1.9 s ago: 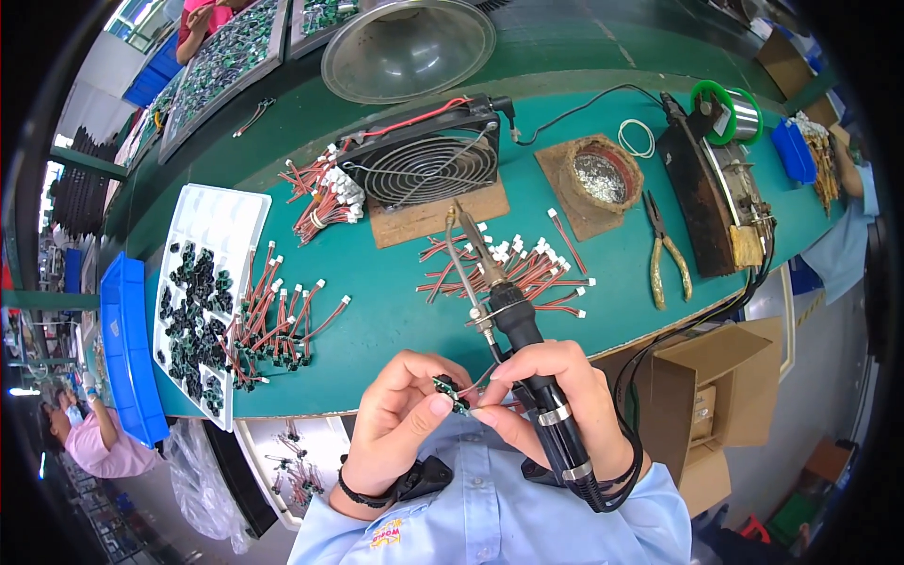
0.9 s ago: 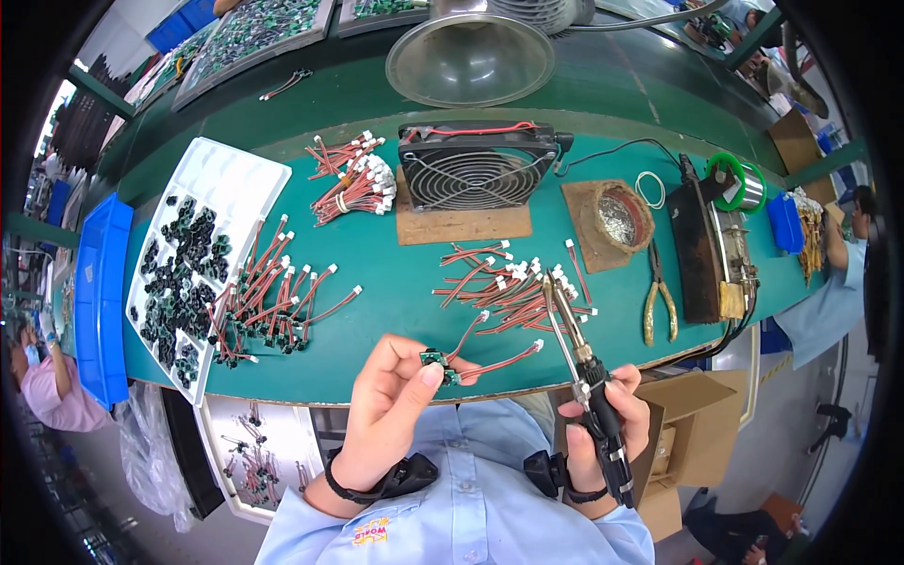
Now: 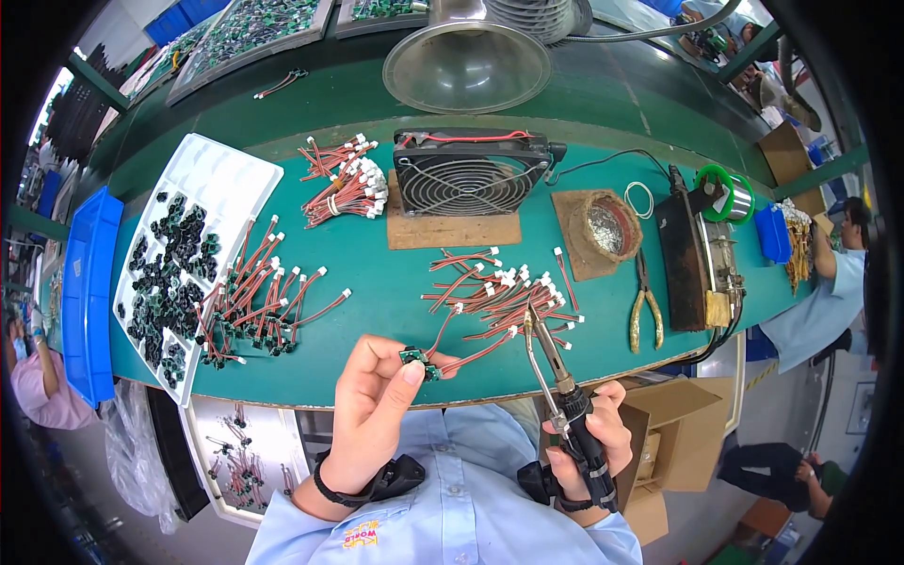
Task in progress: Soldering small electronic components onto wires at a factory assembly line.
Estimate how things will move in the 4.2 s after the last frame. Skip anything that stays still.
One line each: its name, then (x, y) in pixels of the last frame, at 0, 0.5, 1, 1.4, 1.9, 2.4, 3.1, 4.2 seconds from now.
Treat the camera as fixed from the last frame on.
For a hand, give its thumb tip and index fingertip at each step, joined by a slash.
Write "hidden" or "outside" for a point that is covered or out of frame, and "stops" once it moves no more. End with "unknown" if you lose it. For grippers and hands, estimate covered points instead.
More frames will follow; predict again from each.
black soldering iron: (573, 410) (606, 397) (641, 370) (639, 373) (596, 434) (574, 443) (541, 455) (540, 462)
small circuit board with two red leads: (424, 364) (423, 363) (418, 362) (420, 361) (440, 347) (448, 357) (447, 362) hidden
left hand: (415, 366)/(418, 354) (414, 366)/(417, 353) (408, 364)/(413, 354) (411, 364)/(416, 353) (429, 352)/(431, 341) (441, 366)/(436, 353) (445, 371)/(432, 362) unknown
right hand: (545, 460)/(586, 417) (629, 443)/(618, 381) (622, 367)/(652, 342) (617, 376)/(644, 344) (575, 469)/(607, 425) unknown

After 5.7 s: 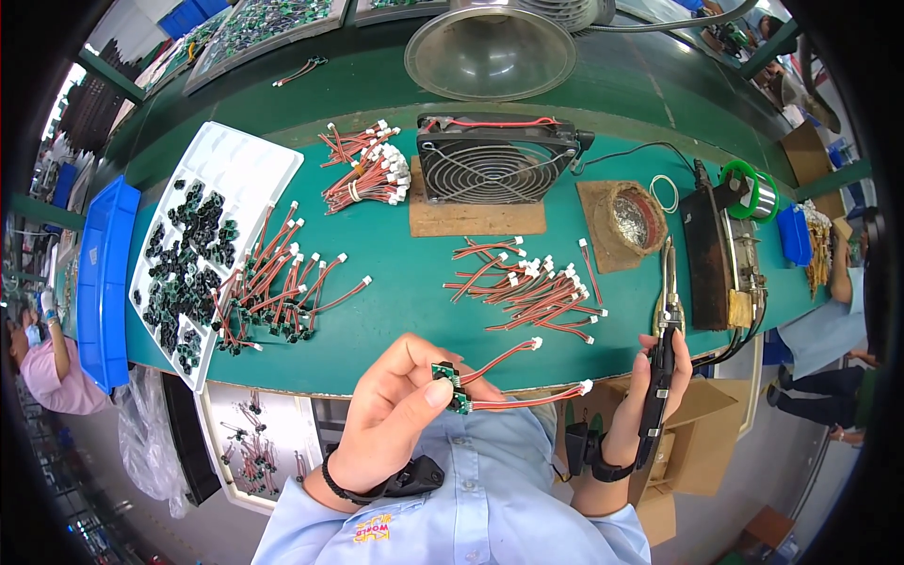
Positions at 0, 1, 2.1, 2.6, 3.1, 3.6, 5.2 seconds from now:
black soldering iron: (661, 360) (676, 348) (712, 241) stops
small circuit board with two red leads: (458, 388) (215, 321) hidden hidden hidden hidden hidden
bunch of circuit boards with red leads: (277, 290) (277, 290) (277, 290) (277, 290) (277, 290) (288, 255) (214, 486)
left hand: (446, 383)/(446, 379) (239, 343)/(220, 330) (282, 345)/(210, 300) (276, 347)/(207, 298) (297, 341)/(224, 284) (307, 306)/(272, 230) (269, 471)/(236, 463)
right hand: (641, 358)/(676, 332) (662, 355)/(686, 329) (744, 268)/(723, 231) (361, 334)/(349, 323) (360, 302)/(349, 301) (339, 259)/(346, 244) (254, 479)/(223, 449)

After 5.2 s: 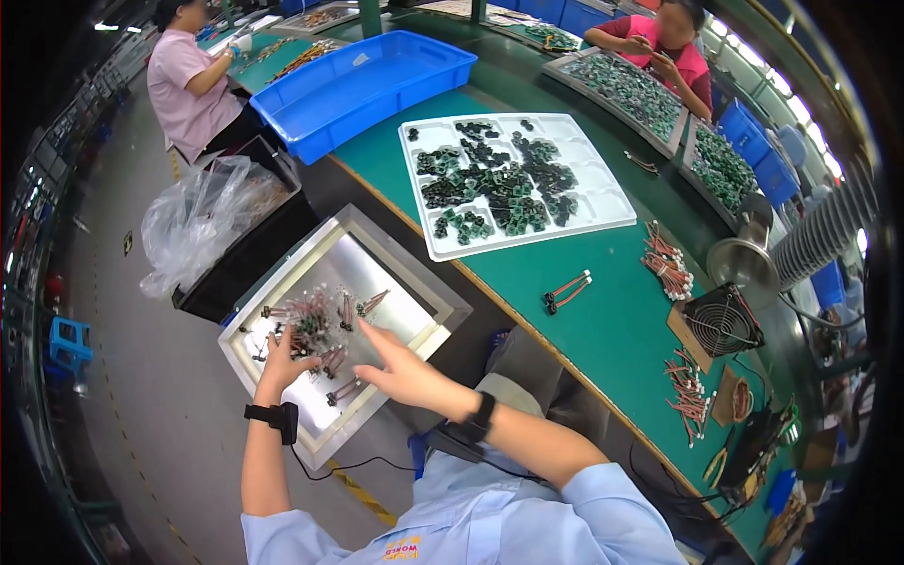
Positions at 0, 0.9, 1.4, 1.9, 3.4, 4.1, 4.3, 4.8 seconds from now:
bunch of circuit boards with red leads: (308, 325) (327, 322) stops
handful of small green and black circuit boards: (506, 195) (506, 195) (506, 195) (494, 194) (557, 190) (664, 348) stops
left hand: (320, 360)/(291, 321) (275, 384)/(269, 375) (423, 216)/(410, 200) (467, 221)/(452, 176) (543, 214)/(535, 191) (644, 352)/(659, 328) (644, 345)/(661, 322) (629, 352)/(655, 314)
right hand: (365, 362)/(370, 310) (414, 372)/(402, 344) (665, 368)/(656, 297) (507, 209)/(521, 176) (551, 206)/(546, 184) (653, 363)/(671, 330) (663, 369)/(684, 333) (678, 400)/(683, 379)

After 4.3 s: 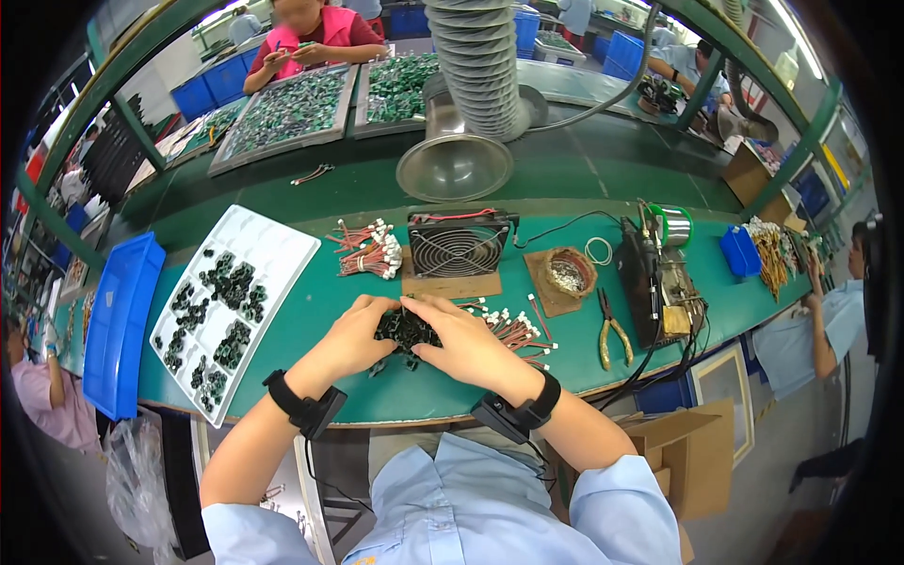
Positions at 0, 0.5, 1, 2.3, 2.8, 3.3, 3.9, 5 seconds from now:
black soldering iron: (650, 275) (650, 275) (650, 275) (547, 377) (525, 353) (527, 383) (540, 376) (544, 382)
yellow-handled pliers: (610, 326) (610, 326) (610, 326) (610, 326) (610, 326) (627, 328) (595, 396) (586, 392)
left hand: (393, 344)/(395, 307) (373, 371)/(363, 322) (395, 405)/(385, 365) (522, 417)/(533, 388) (534, 392)/(535, 377) (525, 427)/(521, 409) (527, 410)/(545, 402) (535, 429)/(551, 408)
right hand: (422, 350)/(413, 301) (488, 341)/(472, 321) (636, 300)/(614, 289) (573, 403)/(568, 373) (604, 392)/(616, 376) (615, 348)/(628, 343) (579, 408)/(605, 412) (577, 400)/(605, 408)

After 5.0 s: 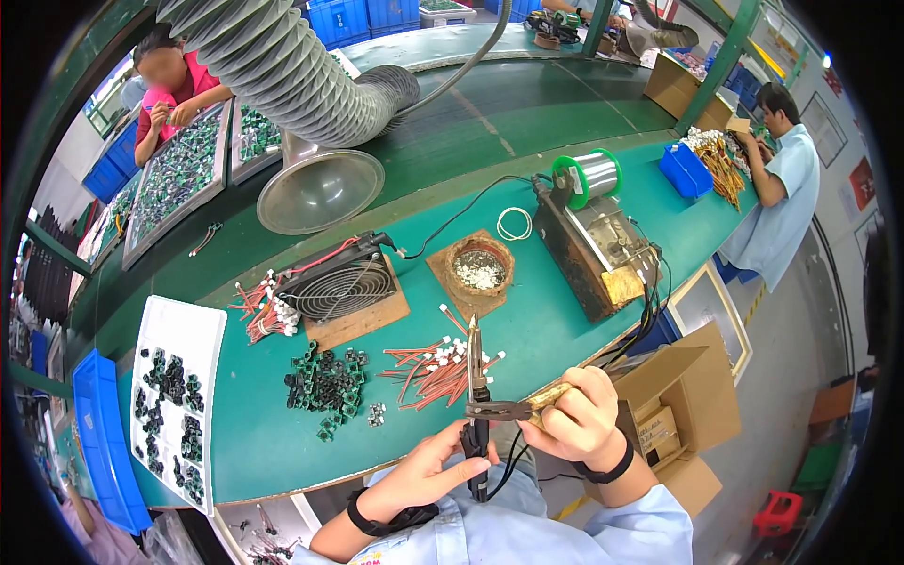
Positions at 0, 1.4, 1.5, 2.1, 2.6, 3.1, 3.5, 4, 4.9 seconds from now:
black soldering iron: (479, 407) (480, 402) (487, 399) (506, 395) (507, 395) (494, 398) (492, 396) (495, 407) (506, 405)
yellow-handled pliers: (528, 408) (561, 319) stops
left hand: (482, 460)/(498, 429) (460, 426)/(445, 427) (464, 427)/(451, 434) (478, 422)/(466, 430) (478, 414)/(465, 428) (468, 405)/(458, 410) (457, 403)/(453, 407) (447, 378)/(443, 373) (458, 384)/(448, 376)
right hand: (523, 416)/(557, 419) (493, 435)/(466, 435) (496, 435)/(472, 431) (498, 432)/(486, 415) (496, 431)/(490, 415) (491, 428)/(492, 416) (493, 426)/(495, 412) (502, 437)/(481, 430) (509, 436)/(487, 435)

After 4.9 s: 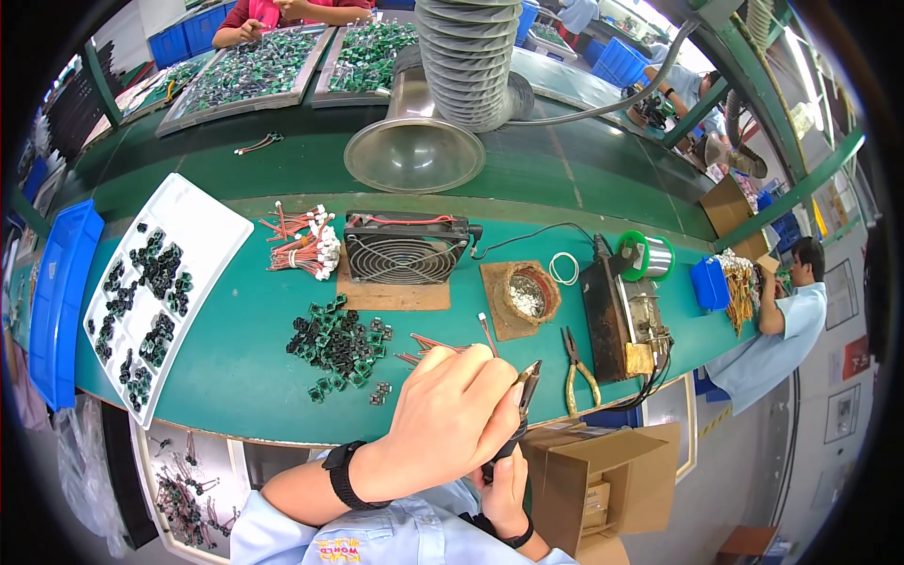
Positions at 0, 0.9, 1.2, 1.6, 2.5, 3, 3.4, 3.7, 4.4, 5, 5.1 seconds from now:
black soldering iron: (514, 427) (519, 421) (508, 423) (479, 397) (503, 415) (505, 422) (494, 416) (471, 404) (530, 410) (534, 410) (521, 405)
yellow-handled pliers: (576, 367) (576, 367) (576, 367) (576, 367) (565, 426) (546, 425) (530, 427) (578, 372) (575, 335) stops
left hand: (507, 393)/(505, 383) (500, 431)/(487, 435) (497, 435)/(492, 426) (487, 432)/(501, 410) (487, 440)/(515, 429) (489, 445)/(515, 441) (490, 438)/(505, 424) (477, 432)/(493, 409) (515, 443)/(521, 413) (379, 418)/(385, 393) (381, 421)/(386, 395)
right hand: (508, 456)/(478, 448) (504, 447)/(491, 436) (507, 450)/(489, 436) (546, 410)/(556, 395) (557, 445)/(585, 443) (542, 438)/(569, 449) (518, 441)/(539, 456) (561, 403)/(569, 404) (524, 447)/(552, 414) (506, 418)/(528, 408) (490, 419)/(505, 411)

